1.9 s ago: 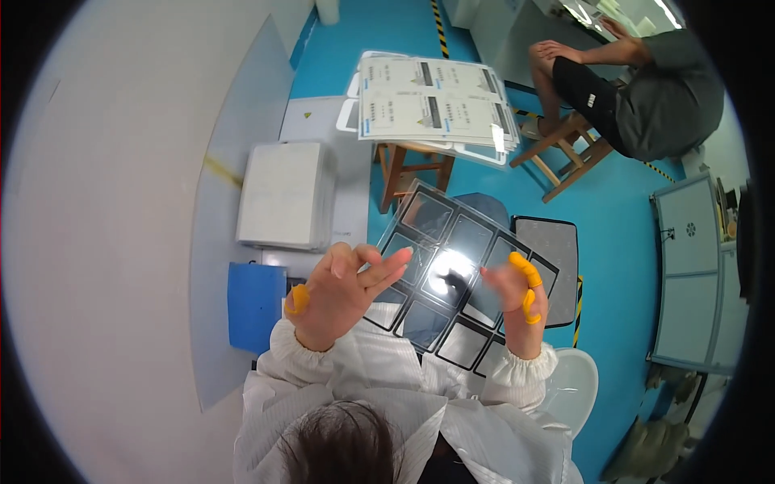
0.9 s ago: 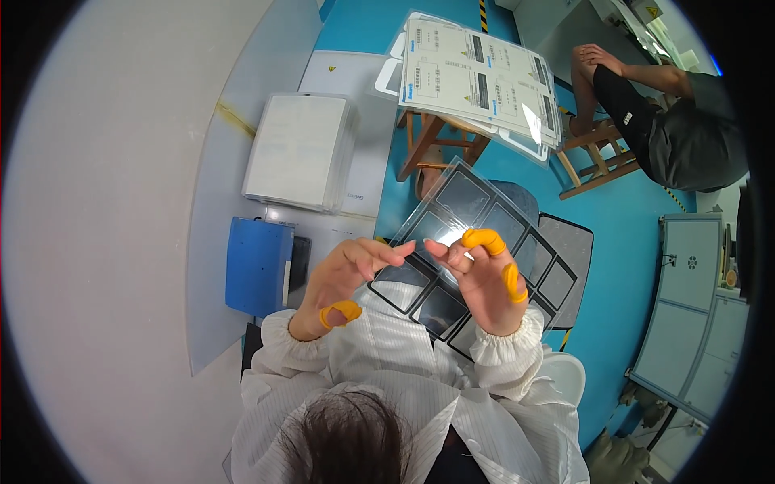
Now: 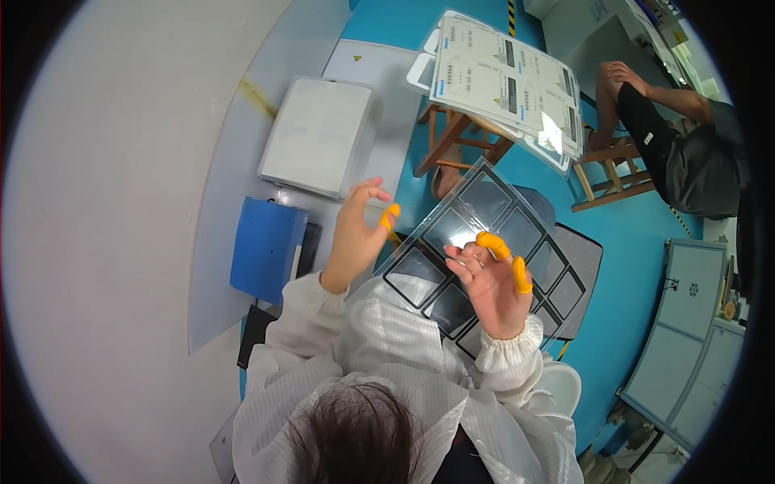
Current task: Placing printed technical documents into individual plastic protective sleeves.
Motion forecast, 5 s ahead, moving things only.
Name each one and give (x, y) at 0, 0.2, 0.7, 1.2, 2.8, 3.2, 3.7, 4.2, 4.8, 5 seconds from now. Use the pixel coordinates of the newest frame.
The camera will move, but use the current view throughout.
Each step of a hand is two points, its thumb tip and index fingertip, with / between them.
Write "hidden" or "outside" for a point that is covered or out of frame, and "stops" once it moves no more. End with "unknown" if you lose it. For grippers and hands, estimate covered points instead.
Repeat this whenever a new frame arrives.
stack of printed sheets: (315, 134) (315, 134) (315, 134) (323, 129) (307, 127) (323, 124) (312, 177) (240, 333) (582, 165) (554, 276)
left hand: (394, 217)/(390, 204) (340, 197)/(329, 183) (315, 179)/(316, 191) (304, 180)/(308, 190) (301, 162)/(304, 160) (292, 161)/(294, 157) (253, 223)/(258, 207) (188, 332)/(184, 265) (366, 222)/(347, 159) (421, 311)/(415, 265)
right hand: (527, 264)/(481, 236) (591, 287)/(535, 217) (642, 327)/(626, 253) (655, 326)/(650, 255) (568, 297)/(555, 270) (531, 273)/(522, 253) (404, 220)/(416, 174) (370, 212)/(351, 199) (705, 192)/(692, 170) (654, 190)/(642, 188)

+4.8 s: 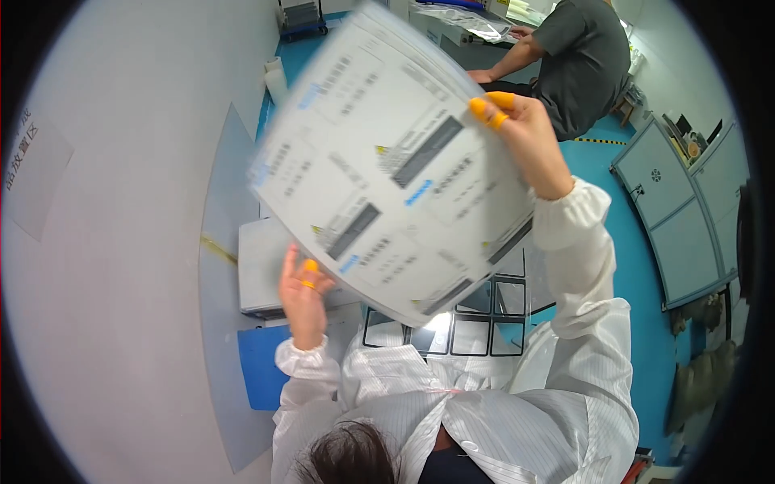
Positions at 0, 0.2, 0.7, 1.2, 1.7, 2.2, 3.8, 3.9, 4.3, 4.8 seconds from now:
stack of printed sheets: (394, 169) (446, 241) (419, 293) (419, 294) (422, 290) (421, 294) (424, 281) stops
left hand: (314, 272)/(293, 248) (385, 322)/(370, 299) (389, 359)/(398, 350) (335, 304)/(343, 296) (349, 323)/(341, 303) (336, 321)/(335, 301) (336, 310)/(332, 288) (339, 313)/(336, 291) (339, 319)/(336, 296) (337, 311)/(332, 294)
right hand: (476, 108)/(469, 106) (484, 141)/(482, 147) (452, 213)/(453, 217) (449, 223)/(450, 223) (472, 221)/(472, 216) (482, 238)/(484, 231) (405, 274)/(399, 263) (401, 280)/(394, 267) (387, 307)/(376, 287) (388, 306)/(377, 287)

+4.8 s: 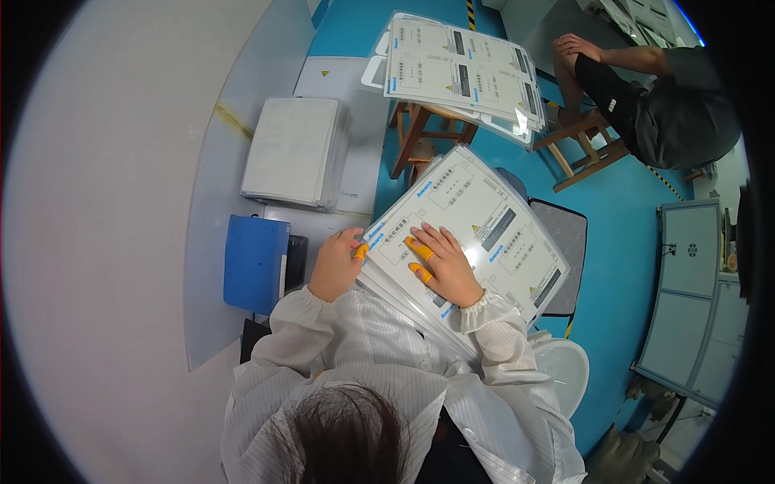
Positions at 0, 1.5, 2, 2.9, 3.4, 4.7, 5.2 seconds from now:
printed label sheet: hidden (475, 240) (478, 240) (481, 240) (492, 239) (451, 90) (455, 83)
clear plastic films: hidden hidden hidden (440, 255) (461, 244) (544, 361) (501, 307)
left hand: (358, 252)/(359, 231) (375, 260)/(378, 235) (375, 259)/(379, 236) (383, 241)/(388, 235) (420, 217)/(430, 203) (369, 79)/(365, 71) (362, 245)/(370, 235)
right hand: (417, 268)/(412, 243) (393, 255)/(396, 246) (395, 255)/(399, 246) (466, 242)/(461, 236) (486, 241)/(483, 233) (621, 410)/(620, 402) (429, 267)/(426, 257)

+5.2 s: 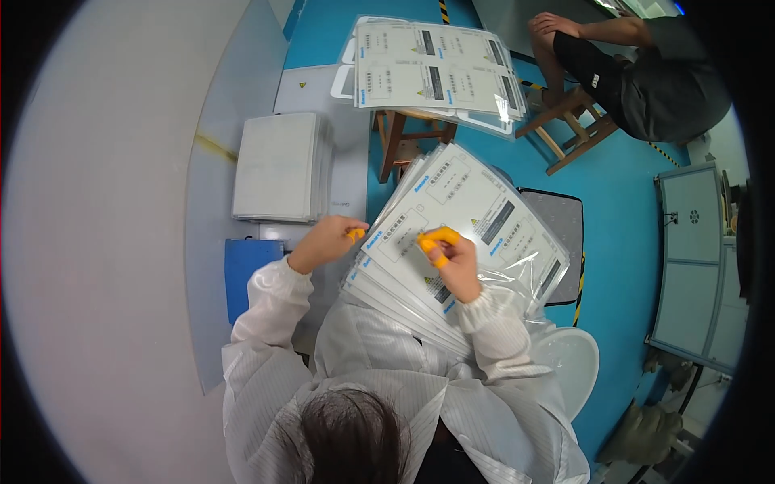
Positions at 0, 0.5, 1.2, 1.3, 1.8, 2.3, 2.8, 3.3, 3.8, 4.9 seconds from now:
printed label sheet: (463, 235) (461, 234) (463, 229) (463, 230) (466, 240) (470, 242) (471, 144) (441, 73) stops
clear plastic films: (509, 281) (503, 271) (507, 266) (507, 268) (511, 278) (514, 267) (601, 308) (584, 336) (531, 262) (511, 265)
left hand: (358, 236)/(366, 227) (354, 242)/(369, 221) (365, 242)/(371, 223) (365, 243)/(373, 226) (361, 245)/(369, 229) (380, 231)/(396, 217) (363, 113)/(369, 103) (363, 71)/(357, 65) (370, 196)/(379, 184) (375, 234)/(383, 225)
right hand: (428, 247)/(424, 239) (376, 265)/(386, 245) (387, 249)/(398, 240) (383, 257)/(393, 249) (405, 252)/(402, 242) (509, 225)/(499, 231) (626, 329)/(621, 335) (643, 356)/(643, 355) (464, 248)/(455, 243) (397, 252)/(404, 243)

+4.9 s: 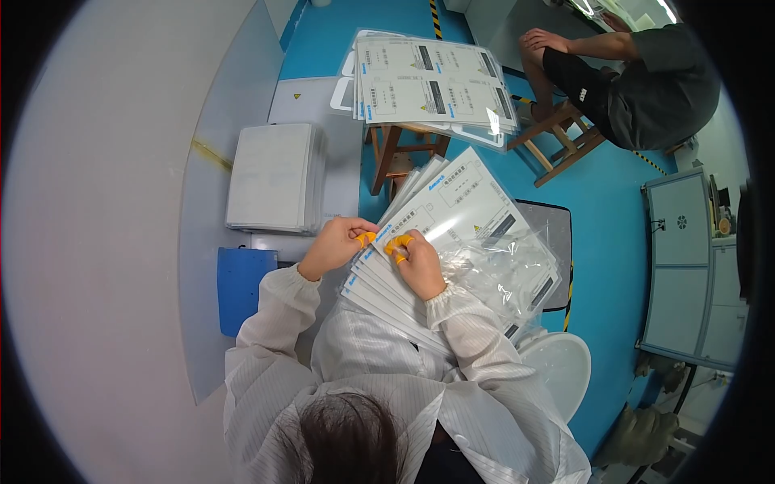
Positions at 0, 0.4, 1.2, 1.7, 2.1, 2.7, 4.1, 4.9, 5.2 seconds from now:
printed label sheet: (461, 240) (462, 241) (451, 171) (429, 81) stops
printed label sheet: hidden hidden hidden (462, 255) (462, 255) (457, 246) (461, 247) (478, 239) (484, 240)
clear plastic films: (500, 269) (504, 267) (550, 267) (588, 302) (550, 301) (513, 269) (502, 276) (524, 267) (525, 269)
left hand: (369, 240)/(377, 231) (366, 245)/(372, 225) (364, 138)/(370, 129) (359, 83)/(356, 76) (360, 97)/(355, 87) (357, 247)/(363, 241) (362, 252)/(371, 231) (414, 215)/(419, 209) (447, 218)/(463, 207)
right hand: (390, 257)/(397, 248) (458, 230)/(454, 223) (600, 287)/(595, 293) (631, 351)/(628, 349) (604, 311)/(590, 284) (416, 241)/(416, 234) (404, 254)/(403, 245) (502, 233)/(498, 229) (498, 232)/(493, 230)

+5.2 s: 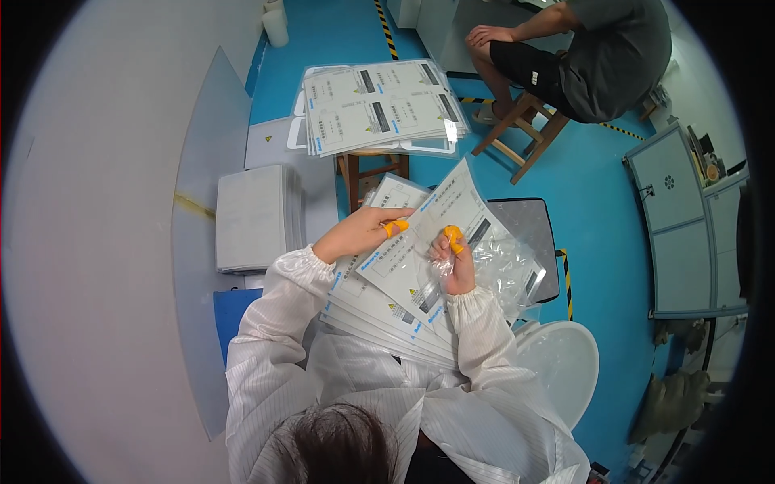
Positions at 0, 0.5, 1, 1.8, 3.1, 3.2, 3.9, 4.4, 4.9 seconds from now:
printed label sheet: (443, 246) (418, 184) (381, 104) (385, 99) (373, 102) stops
printed label sheet: hidden hidden (430, 267) (430, 267) (412, 251) (411, 251) (420, 250) stops
clear plastic films: (490, 266) (554, 278) (580, 316) (556, 289) (483, 256) (482, 256) (467, 264) (460, 265) (478, 263)
left hand: (395, 231)/(411, 217) (318, 169)/(325, 158) (304, 113)/(303, 111) (318, 112)/(319, 107) (325, 266)/(331, 256) (324, 264)/(330, 253) (329, 260)/(335, 253) stops
right hand: (455, 235)/(449, 234) (599, 287)/(596, 292) (639, 324)/(634, 326) (639, 302)/(634, 288) (371, 239)/(373, 235) (370, 238)/(373, 235) (345, 284)/(352, 268) (347, 287)/(349, 275) (401, 236)/(399, 232)

